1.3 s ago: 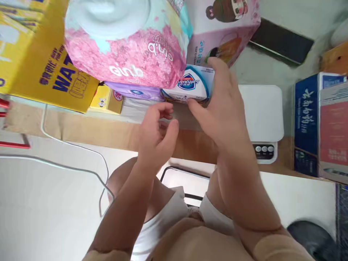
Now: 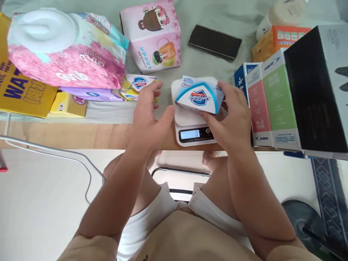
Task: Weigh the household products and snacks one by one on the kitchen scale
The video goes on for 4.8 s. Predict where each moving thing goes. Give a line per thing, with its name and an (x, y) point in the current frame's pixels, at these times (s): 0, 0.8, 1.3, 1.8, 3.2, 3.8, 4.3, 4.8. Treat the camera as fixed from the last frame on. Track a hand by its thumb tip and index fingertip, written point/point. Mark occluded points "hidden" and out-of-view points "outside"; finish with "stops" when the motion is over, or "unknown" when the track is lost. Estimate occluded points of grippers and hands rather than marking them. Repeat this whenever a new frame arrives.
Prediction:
blue and white Safeguard soap box: (198, 96) (202, 97) (202, 97) (187, 99) hidden (228, 122) (236, 125) (236, 125)
left hand: (173, 108)/(165, 85) (173, 96)/(169, 89) (163, 102)/(167, 93) (160, 110)/(166, 92) (251, 159)/(254, 129) (257, 160)/(263, 138) (251, 156)/(253, 126) (251, 155)/(259, 132)
right hand: (201, 113)/(213, 81) (233, 107)/(230, 87) (222, 110)/(212, 92) (193, 118)/(207, 90) unknown

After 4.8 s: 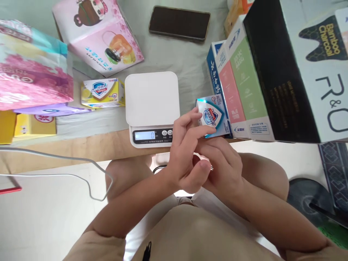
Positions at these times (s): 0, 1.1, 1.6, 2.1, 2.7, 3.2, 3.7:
yellow Safeguard soap box: (102, 92) (99, 96) (91, 96) (134, 90) (120, 103) stops
left hand: (209, 162)/(220, 131) (47, 124)/(65, 118) (45, 125)/(62, 120) (86, 125)/(94, 119) (83, 144)/(98, 120) (93, 142)/(106, 115) (164, 127)/(125, 82)
right hand: (193, 155)/(192, 152) (111, 108)/(92, 84) (108, 107)/(81, 89) (147, 111)/(150, 88) (155, 126)/(153, 99) (164, 124)/(159, 100) (166, 135)/(151, 114)

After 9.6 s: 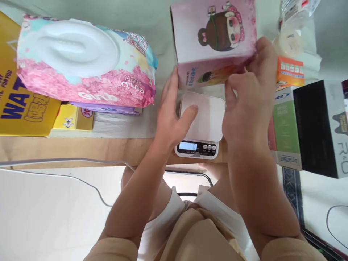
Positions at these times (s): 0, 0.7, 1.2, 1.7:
pink cartoon glass cup box: (214, 42) (222, 104) stops
left hand: (195, 104)/(186, 64) (171, 122)/(185, 113) (178, 110)/(183, 108) (180, 105)/(184, 106)
right hand: (229, 82)/(252, 36) (243, 161)/(269, 126) (270, 180)/(310, 149) unknown

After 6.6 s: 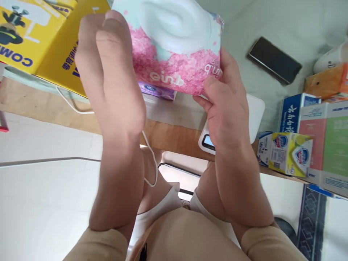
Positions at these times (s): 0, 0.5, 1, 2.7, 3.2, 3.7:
pink and teal wet wipes pack: (169, 44) (293, 100) hidden (275, 118) stops
left hand: (113, 29)/(121, 57) (283, 127)/(276, 100) unknown

